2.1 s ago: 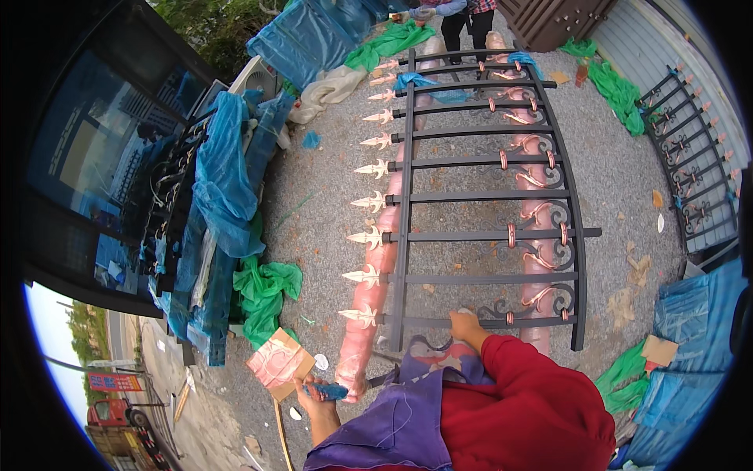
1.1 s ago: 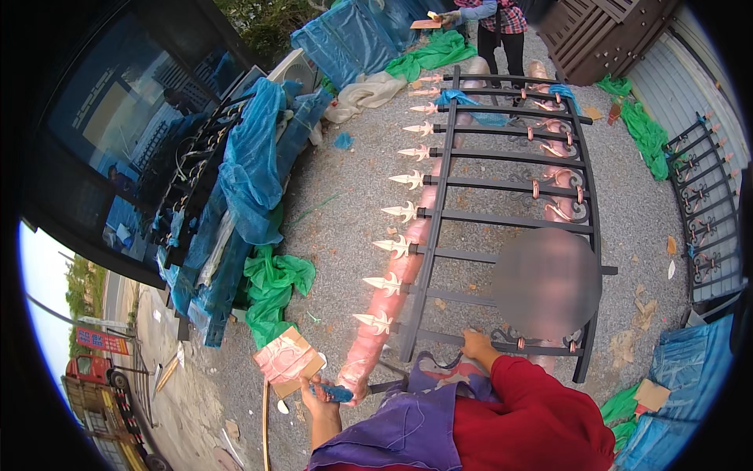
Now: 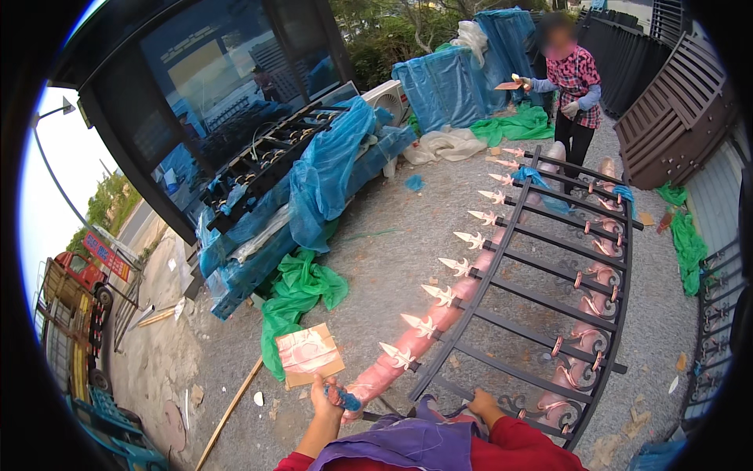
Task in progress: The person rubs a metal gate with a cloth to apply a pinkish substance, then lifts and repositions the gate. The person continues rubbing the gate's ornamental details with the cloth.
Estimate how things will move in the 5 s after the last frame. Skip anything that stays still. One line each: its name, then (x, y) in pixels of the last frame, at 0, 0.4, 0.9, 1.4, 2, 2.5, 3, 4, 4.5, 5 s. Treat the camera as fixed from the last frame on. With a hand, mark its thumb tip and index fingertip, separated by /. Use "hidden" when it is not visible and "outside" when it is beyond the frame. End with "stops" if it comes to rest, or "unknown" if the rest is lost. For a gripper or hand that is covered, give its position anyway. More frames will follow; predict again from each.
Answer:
black metal gate with pink spear tips: (551, 268) (550, 270) (551, 273) (546, 261) (527, 281) (567, 234) (573, 239) (634, 331) (705, 360) hidden
cardboard palette with pink paint: (309, 354) (307, 356) (293, 361) (275, 371) (277, 370) (270, 365) (267, 363) (302, 367) (389, 459) outside
blue wadded cloth applicator: (346, 400) (344, 400) (329, 401) (313, 405) (314, 399) (306, 395) (296, 398) (313, 413) outside outside
left hand: (315, 375)/(327, 379) (312, 376)/(324, 380) (297, 377)/(307, 380) (282, 386)/(291, 386) (285, 382)/(294, 382) (277, 379)/(285, 377) (270, 376)/(279, 378) (299, 383)/(306, 391) outside outside
right hand: (468, 405)/(477, 394) (473, 404)/(478, 396) (476, 404)/(479, 398) (475, 404)/(480, 397) (478, 360)/(505, 317) (604, 400)/(587, 400) (549, 398)/(533, 396) (684, 416)/(661, 416) unknown

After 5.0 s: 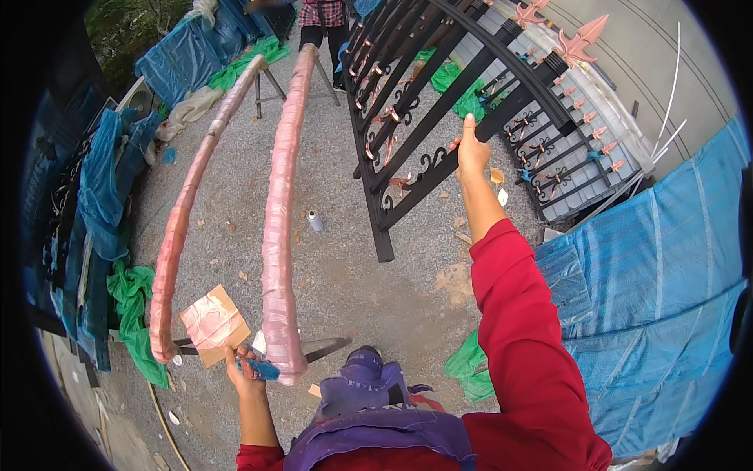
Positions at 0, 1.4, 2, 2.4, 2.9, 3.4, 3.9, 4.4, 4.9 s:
black metal gate with pink spear tips: (438, 82) (537, 81) (544, 87) (549, 94) (555, 106) (554, 111) (556, 117) (559, 125) (525, 88)
cardboard palette with pink paint: (215, 325) (395, 101) (427, 82) (445, 72) (445, 70) (458, 61) (471, 63) (466, 66) (466, 78)
blue wadded cloth applicator: (262, 369) (420, 133) (450, 111) (466, 102) (463, 98) (475, 87) (487, 85) (483, 89) (486, 105)
left hand: (220, 345)/(238, 353) (398, 113)/(404, 118) (431, 92)/(439, 96) (449, 81)/(455, 85) (449, 78)/(455, 83) (461, 70)/(467, 74) (474, 67)/(480, 71) (469, 70)/(476, 75) (468, 84)/(477, 88)
right hand: (470, 116)/(465, 132) (583, 157)/(583, 160) (579, 168)/(580, 172) (574, 183)/(575, 189) (573, 190)/(574, 197) (578, 191)/(578, 199) (581, 187)/(581, 197) (580, 193)/(580, 201) (540, 195)/(540, 196)

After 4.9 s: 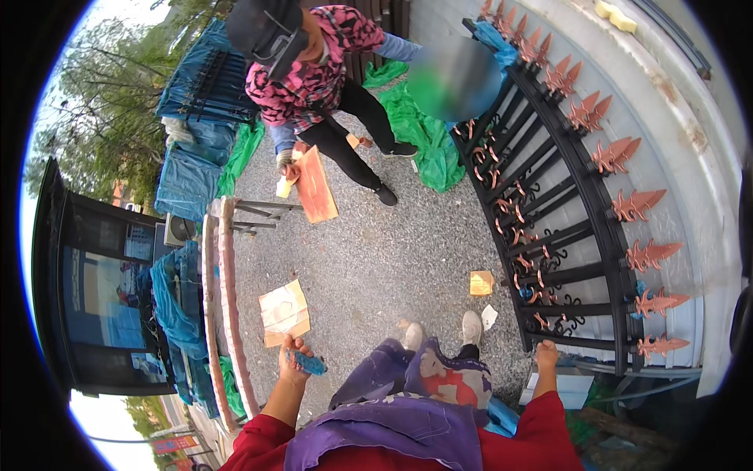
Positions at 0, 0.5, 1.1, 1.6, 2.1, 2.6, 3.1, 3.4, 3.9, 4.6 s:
cardboard palette with pink paint: (284, 313) (272, 382) (271, 410) (292, 447) outside outside outside outside outside outside
blue wadded cloth applicator: (309, 364) (312, 398) (301, 408) (309, 427) (345, 456) outside outside outside outside outside
left hand: (275, 344)/(283, 351) (284, 393)/(291, 391) (279, 410)/(282, 406) (301, 445)/(302, 439) outside/(346, 470) outside outside outside outside outside
right hand: (528, 346)/(531, 344) (491, 281)/(494, 283) (360, 219)/(375, 218) (290, 260)/(295, 257) (268, 358)/(271, 355) (274, 397)/(275, 392) (265, 445)/(265, 440) (269, 442)/(265, 432) (277, 442)/(278, 434) (220, 439)/(221, 436)

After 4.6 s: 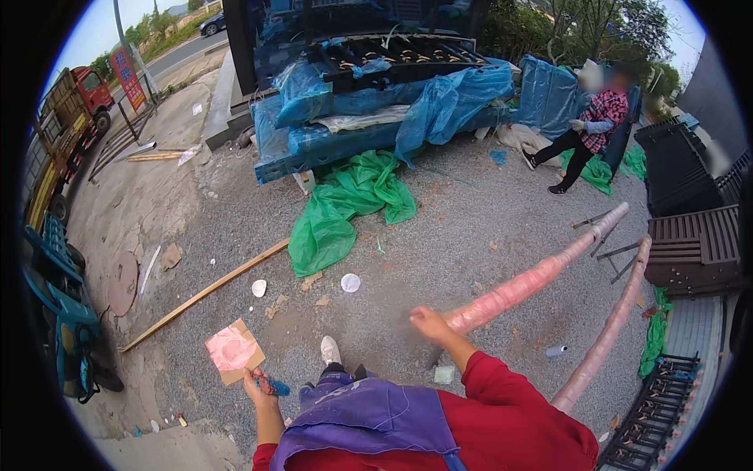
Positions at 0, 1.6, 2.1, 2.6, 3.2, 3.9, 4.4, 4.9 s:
black metal gate with gold spear tips: (400, 57) (400, 57) (400, 57) (400, 57) (393, 82) (397, 74) (401, 78) (403, 77)
cardboard palette with pink paint: (234, 351) (271, 119) (270, 117) (270, 121) (259, 144) (256, 159) (252, 148) (240, 161)
blue wadded cloth applicator: (274, 386) (288, 142) (294, 135) (297, 136) (292, 157) (289, 175) (281, 167) (270, 183)
left hand: (242, 369)/(251, 371) (271, 130)/(278, 135) (272, 125)/(280, 128) (274, 128)/(281, 129) (268, 149)/(275, 153) (267, 166)/(272, 169) (260, 158)/(268, 162) (250, 169)/(258, 174)
right hand: (414, 321)/(415, 314) (381, 106)/(382, 99) (369, 94)/(371, 95) (344, 67)/(345, 69) (321, 74)/(331, 68) (327, 65)/(331, 60) (332, 61)/(336, 56) (334, 74)/(338, 68)

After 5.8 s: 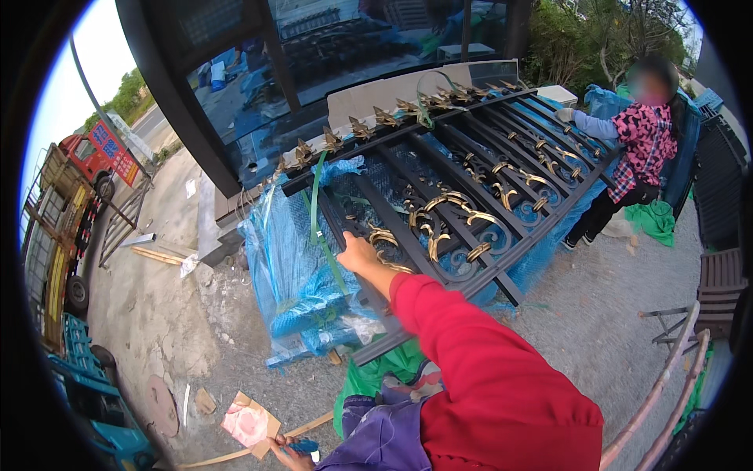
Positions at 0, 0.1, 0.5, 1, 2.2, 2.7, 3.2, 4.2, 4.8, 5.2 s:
black metal gate with gold spear tips: (453, 183) (450, 184) (479, 190) (583, 268) (660, 385) (667, 411) (648, 424) (640, 440) stops
cardboard palette with pink paint: (251, 424) (245, 423) (236, 405) (256, 393) (346, 454) outside outside outside hidden hidden
blue wadded cloth applicator: (302, 445) (296, 445) (276, 439) (286, 433) outside outside outside outside hidden hidden
left hand: (265, 440)/(279, 442) (260, 435)/(275, 440) (245, 422)/(257, 429) (260, 411)/(270, 419) (334, 467)/outside outside outside outside unknown
right hand: (340, 257)/(347, 234) (341, 262)/(347, 237) (365, 307)/(369, 275) (473, 416)/(477, 394) outside/(602, 466) outside outside outside unknown

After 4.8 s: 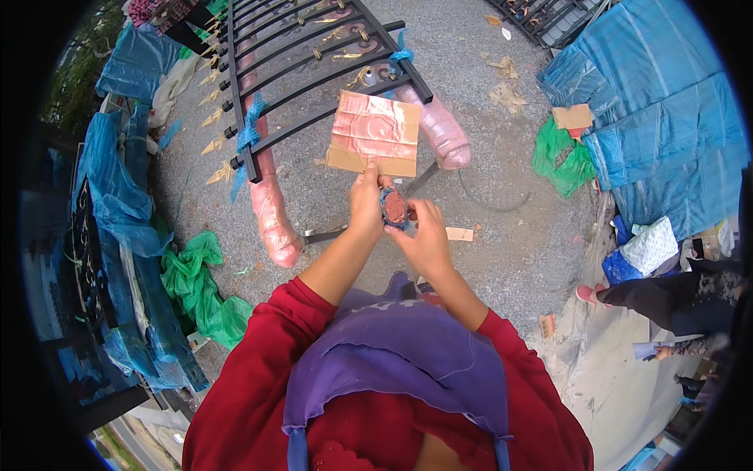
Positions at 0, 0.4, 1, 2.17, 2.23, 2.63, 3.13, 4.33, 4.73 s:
cardboard palette with pink paint: (373, 134) (441, 104) (456, 75) (475, 32) (467, 25) (423, 24) (407, 24) (404, 94) (410, 149)
blue wadded cloth applicator: (394, 208) (537, 176) (557, 128) (557, 42) (547, 32) outside outside (408, 63) (343, 62)
left hand: (369, 166)/(380, 180) (434, 132)/(446, 144) (450, 99)/(460, 110) (483, 50)/(490, 59) (477, 44)/(486, 54) (440, 41)/(450, 48) (431, 30)/(444, 36) (434, 91)/(447, 89) (432, 138)/(437, 128)
right hand: (390, 230)/(404, 208) (539, 181)/(526, 174) (564, 133)/(553, 123) (557, 44)/(547, 39) (549, 36)/(539, 30) (487, 2)/(476, 0) (440, 1)/outside (413, 58)/(400, 61) (349, 65)/(336, 66)

